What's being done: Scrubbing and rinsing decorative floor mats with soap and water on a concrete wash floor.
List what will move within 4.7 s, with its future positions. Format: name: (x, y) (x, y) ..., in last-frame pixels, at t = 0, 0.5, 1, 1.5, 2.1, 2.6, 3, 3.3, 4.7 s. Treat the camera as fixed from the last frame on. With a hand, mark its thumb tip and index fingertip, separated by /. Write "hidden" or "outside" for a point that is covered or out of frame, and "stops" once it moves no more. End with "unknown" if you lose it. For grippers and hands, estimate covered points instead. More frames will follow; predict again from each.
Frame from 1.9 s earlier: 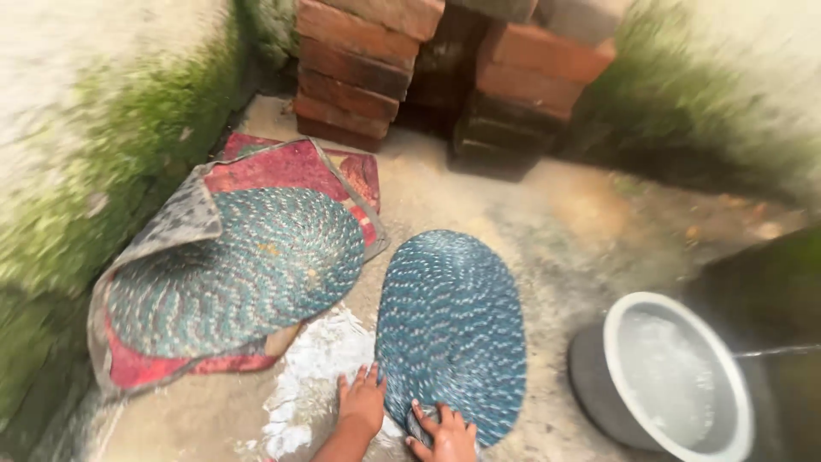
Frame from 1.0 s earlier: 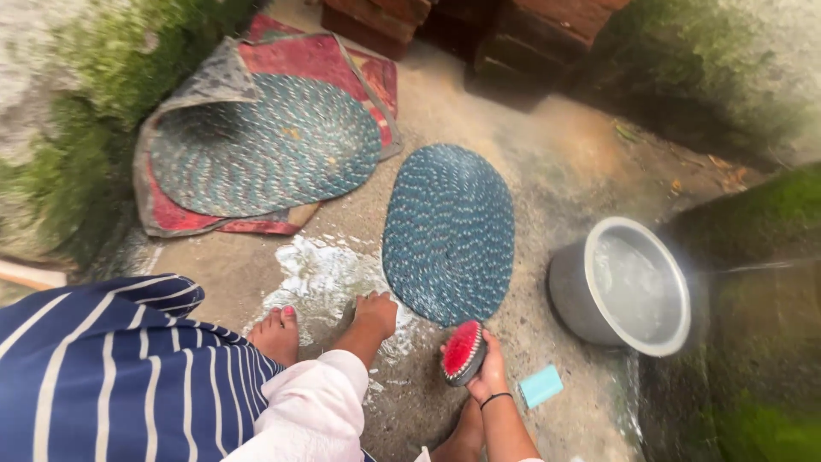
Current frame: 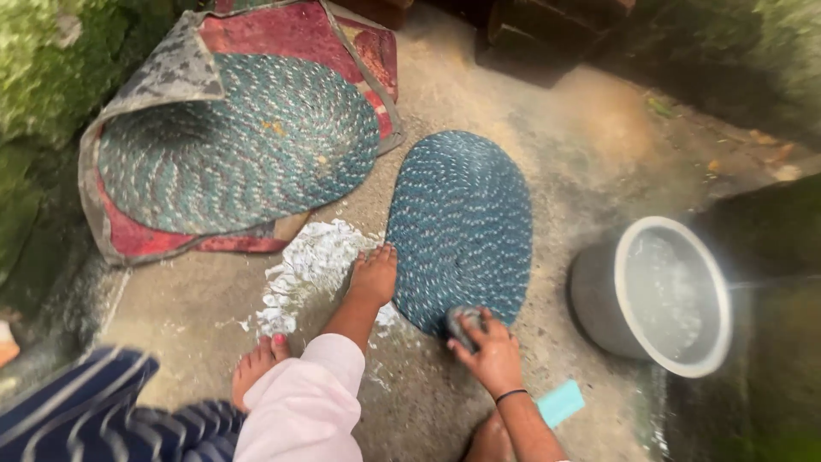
grey scrub brush with red bristles: (467, 327) (410, 274) (440, 318) (490, 175) (515, 148) (525, 181) (512, 264) (532, 159) (500, 309)
left hand: (385, 270)/(390, 250) (362, 272)/(385, 242) (391, 263)/(410, 225) (417, 258)/(428, 228) (440, 246)/(444, 218) (444, 250)/(448, 222) (438, 251)/(442, 222) stops
right hand: (455, 338)/(468, 311) (401, 297)/(399, 269) (428, 339)/(427, 309) (474, 182)/(486, 169) (500, 160)/(511, 142) (513, 194)/(521, 172) (499, 279)/(502, 254) (520, 168)/(532, 151) (477, 325)/(484, 298)

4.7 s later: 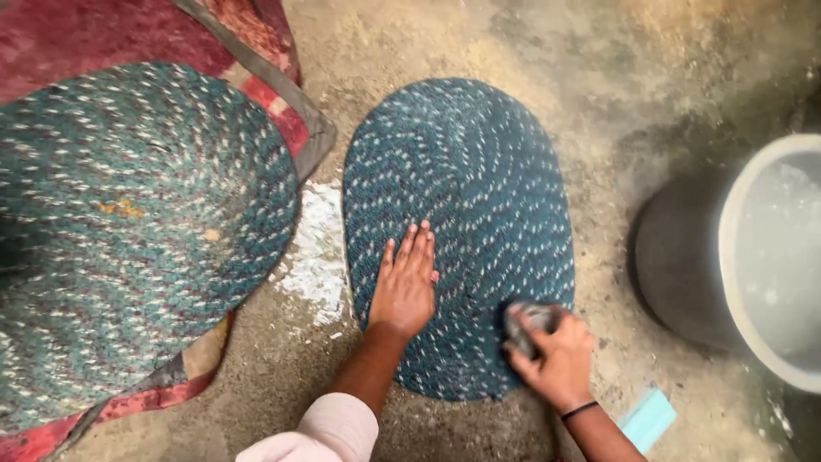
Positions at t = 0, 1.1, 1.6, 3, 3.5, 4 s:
dark blue oval braided mat: (458, 239) (458, 239) (458, 239) (458, 239) (458, 239) (478, 255)
grey scrub brush with red bristles: (531, 327) (471, 56) (444, 53) (544, 140) (539, 305) (517, 392)
left hand: (430, 271)/(426, 230) (435, 265)/(421, 228) (433, 261)/(419, 225) (425, 256)/(409, 218) (430, 309)/(410, 271) (486, 388)/(479, 375)
right hand: (507, 354)/(507, 318) (453, 89)/(463, 49) (424, 78)/(433, 49) (522, 154)/(548, 124) (515, 319)/(539, 287) (531, 372)/(514, 350)

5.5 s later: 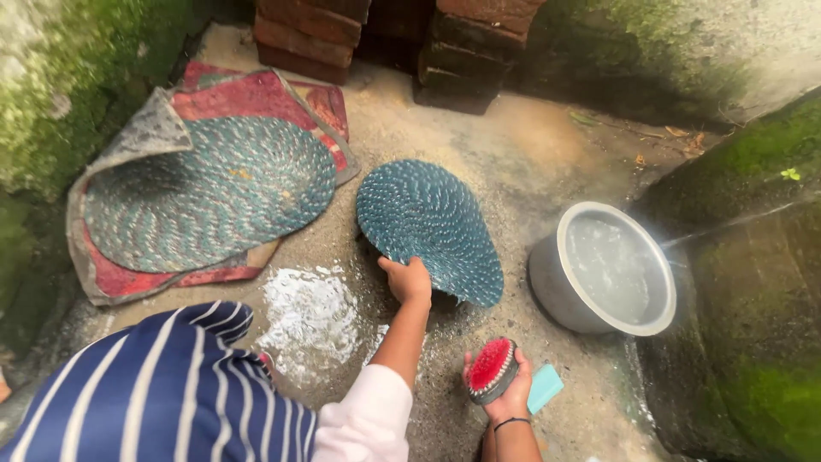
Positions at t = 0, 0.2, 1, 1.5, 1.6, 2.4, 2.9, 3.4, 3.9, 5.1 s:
dark blue oval braided mat: (430, 228) (432, 240) (408, 282) (406, 281) (406, 282) (476, 226) (416, 264) (408, 268) (405, 270) (424, 262)
grey scrub brush with red bristles: (493, 370) (497, 369) (481, 365) (492, 367) (489, 372) (490, 351) stops
left hand: (412, 261)/(384, 257) (418, 257)/(389, 247) (429, 352)/(428, 331) (438, 344)/(446, 318) (441, 346)/(450, 321) (480, 264)/(504, 230) (363, 322)/(349, 323) (369, 232)/(352, 213) (372, 194)/(345, 182) (430, 309)/(429, 281)
right hand: (517, 351)/(491, 345) (520, 350)/(489, 336) (479, 334)/(462, 345) (497, 339)/(497, 338) (493, 343)/(516, 344) (519, 172)/(514, 166) (438, 268)/(430, 269) (467, 286)/(479, 276) (464, 269)/(462, 270) (614, 284)/(603, 278)

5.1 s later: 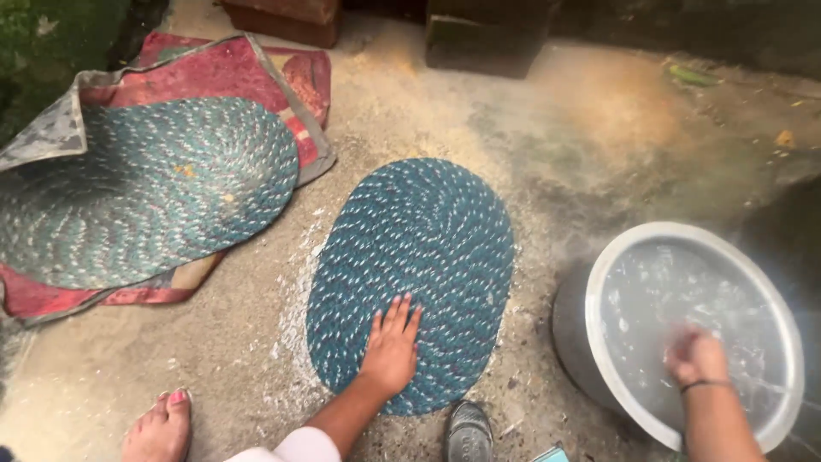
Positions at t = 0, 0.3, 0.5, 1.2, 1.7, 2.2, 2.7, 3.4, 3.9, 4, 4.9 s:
grey scrub brush with red bristles: (470, 435) (470, 435) (470, 435) (470, 435) (470, 435) (470, 435) (470, 435) (458, 428) (382, 385) (386, 374) (409, 160)
left hand: (411, 347)/(414, 310) (427, 328)/(424, 291) (427, 330)/(418, 291) (422, 328)/(412, 292) (451, 335)/(441, 296) (450, 332)/(440, 294) (438, 333)/(433, 296) (369, 387)/(375, 352) (319, 309)/(315, 271) (326, 292)/(311, 264) (334, 304)/(326, 274)
right hand: (689, 324)/(674, 311) (565, 307)/(528, 306) (652, 259)/(627, 255) (569, 280)/(542, 280) (657, 291)/(638, 287) (671, 298)/(653, 298) (529, 343)/(495, 337) (433, 450)/(460, 388) (350, 406)/(343, 366) (354, 404)/(342, 366) (399, 170)/(409, 150)

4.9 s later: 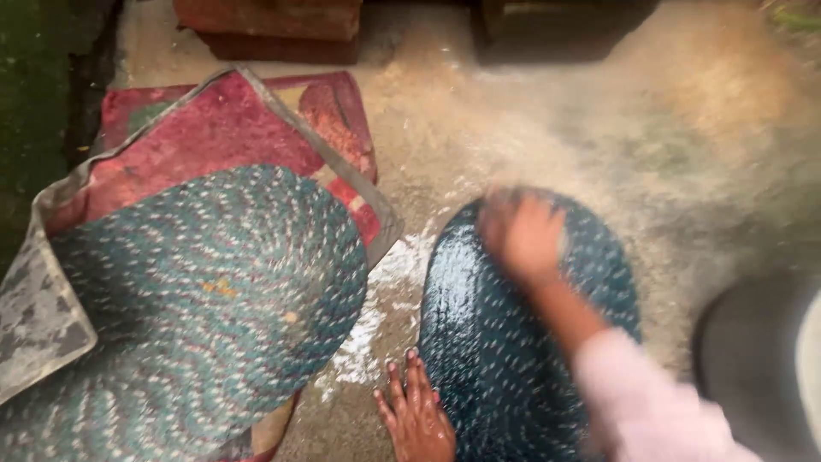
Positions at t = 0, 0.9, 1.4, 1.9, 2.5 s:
grey scrub brush with red bristles: (509, 212) (457, 180) (506, 174) (559, 220) (650, 447)
right hand: (489, 219)/(497, 189) (431, 211)/(430, 182) (486, 198)/(480, 164) (534, 235)/(536, 202) (645, 446)/(633, 393)

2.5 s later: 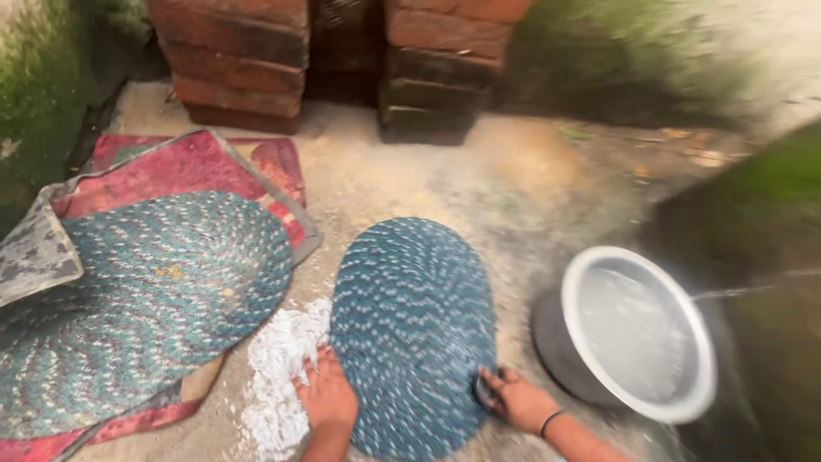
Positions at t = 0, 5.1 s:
grey scrub brush with red bristles: (490, 391) (549, 445)
left hand: (337, 371)/(327, 345) (446, 390)/(435, 356)

